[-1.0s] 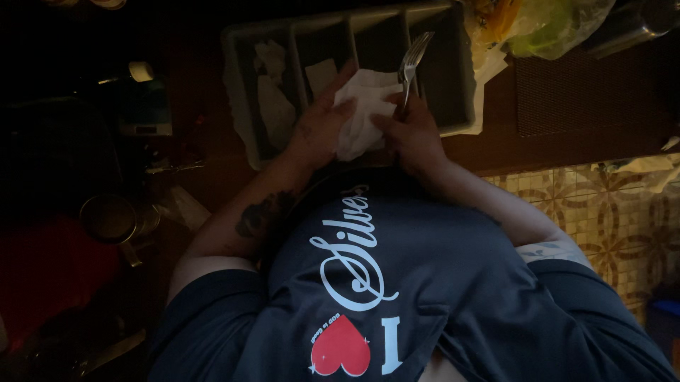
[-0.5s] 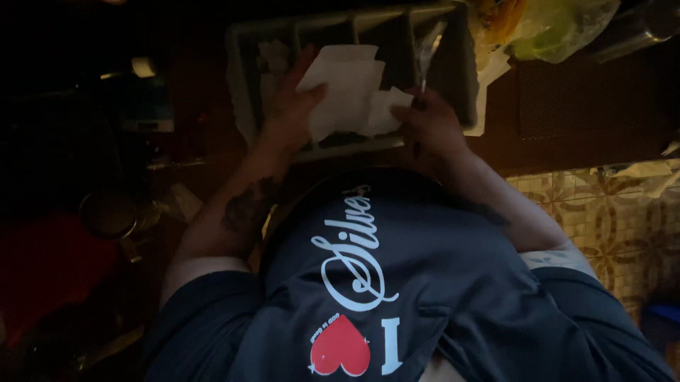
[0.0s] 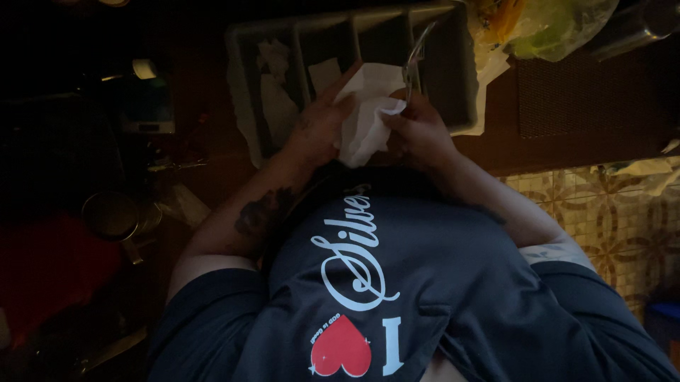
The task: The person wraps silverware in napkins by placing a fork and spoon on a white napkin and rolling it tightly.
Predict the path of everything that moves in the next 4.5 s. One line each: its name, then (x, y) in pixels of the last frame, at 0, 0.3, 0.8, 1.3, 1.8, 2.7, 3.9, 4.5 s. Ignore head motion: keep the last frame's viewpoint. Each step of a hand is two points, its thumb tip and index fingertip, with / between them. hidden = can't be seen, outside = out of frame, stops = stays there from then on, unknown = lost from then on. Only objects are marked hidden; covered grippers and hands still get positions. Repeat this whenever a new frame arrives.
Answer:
white paper napkin: (369, 111) (369, 111) (353, 101) (350, 91) (356, 99) (377, 111) (393, 120) (398, 120)
metal fork and spoon pair: (410, 81) (407, 79) (426, 77) (379, 124) (382, 126) (381, 132) (394, 127) (404, 125)
left hand: (353, 99)/(361, 69) (355, 98)/(362, 73) (332, 95)/(323, 57) (329, 70)/(339, 66) (344, 74)/(356, 68) (383, 92)/(388, 31) (388, 103)/(397, 92) (380, 153)/(392, 131)
right hand: (384, 112)/(384, 102) (381, 113)/(386, 97) (403, 104)/(409, 94) (390, 138)/(367, 128) (389, 140)/(364, 126) (397, 119)/(391, 98) (409, 83)/(418, 86) (405, 104)/(417, 85)

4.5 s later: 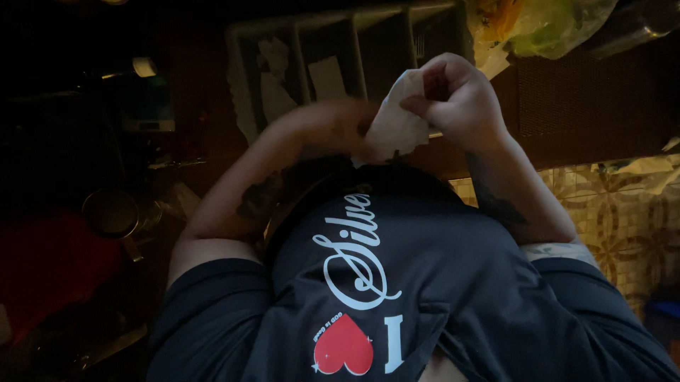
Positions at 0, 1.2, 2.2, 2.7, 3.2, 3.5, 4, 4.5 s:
white paper napkin: (397, 120) (383, 85) (359, 58) (359, 46) (366, 48) (358, 46) (372, 34) (371, 18)
metal fork and spoon pair: (404, 124) (389, 98) (373, 65) (373, 55) (378, 56) (376, 61) (392, 54) (391, 46)
left hand: (380, 152)/(392, 131) (377, 58)/(385, 63) (351, 39)/(363, 28) (353, 36)/(365, 23) (356, 45)/(368, 15) (368, 51)/(378, 33) (388, 46)/(398, 39) (390, 35)/(404, 37)
right hand: (405, 103)/(416, 84) (406, 79)/(403, 60) (395, 100)/(393, 69) (399, 94)/(397, 117) (409, 83)/(401, 102) (397, 104)/(403, 112) (425, 88)/(411, 114) (409, 92)/(409, 99)

